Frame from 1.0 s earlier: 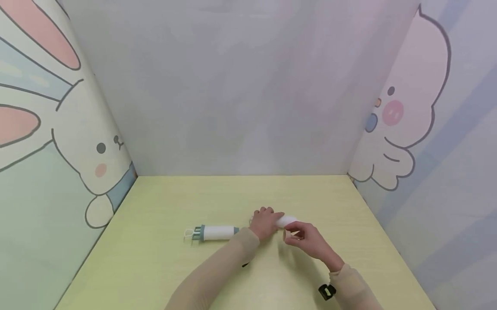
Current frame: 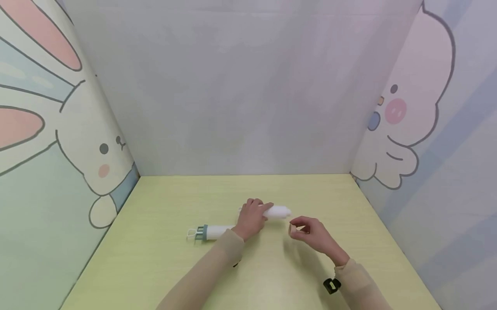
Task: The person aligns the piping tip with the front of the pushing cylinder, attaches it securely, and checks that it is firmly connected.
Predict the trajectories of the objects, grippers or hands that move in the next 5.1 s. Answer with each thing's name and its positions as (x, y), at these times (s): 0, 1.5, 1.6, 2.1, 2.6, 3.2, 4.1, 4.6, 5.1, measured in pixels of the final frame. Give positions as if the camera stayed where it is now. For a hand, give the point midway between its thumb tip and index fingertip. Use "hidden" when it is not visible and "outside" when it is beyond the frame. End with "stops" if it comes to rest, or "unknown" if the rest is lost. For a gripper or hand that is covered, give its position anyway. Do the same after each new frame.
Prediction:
white pushing cylinder: (269, 212) (253, 226) stops
pink piping tip: (295, 229) (280, 225) stops
left hand: (271, 214) (253, 229) stops
right hand: (291, 231) (276, 228) (275, 228) (274, 229) (275, 227) (276, 228) (274, 222) (275, 228) (274, 228)

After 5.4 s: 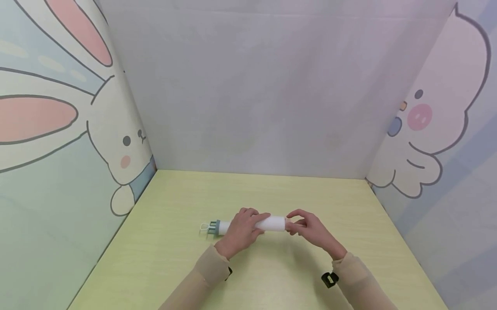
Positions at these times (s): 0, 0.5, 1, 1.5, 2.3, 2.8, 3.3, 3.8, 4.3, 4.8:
white pushing cylinder: (265, 223) (264, 224) (264, 223) (267, 224) (265, 223) (265, 224) (264, 224) (265, 225) (270, 227) (278, 226)
pink piping tip: (290, 225) (291, 226) (291, 224) (292, 226) (291, 226) (290, 226) (290, 225) (290, 226) (294, 229) (302, 228)
left hand: (267, 227) (266, 228) (267, 227) (269, 227) (267, 227) (266, 227) (266, 227) (266, 228) (269, 230) (278, 229)
right hand: (288, 225) (288, 230) (289, 228) (290, 227) (288, 230) (287, 229) (286, 228) (286, 231) (290, 233) (298, 231)

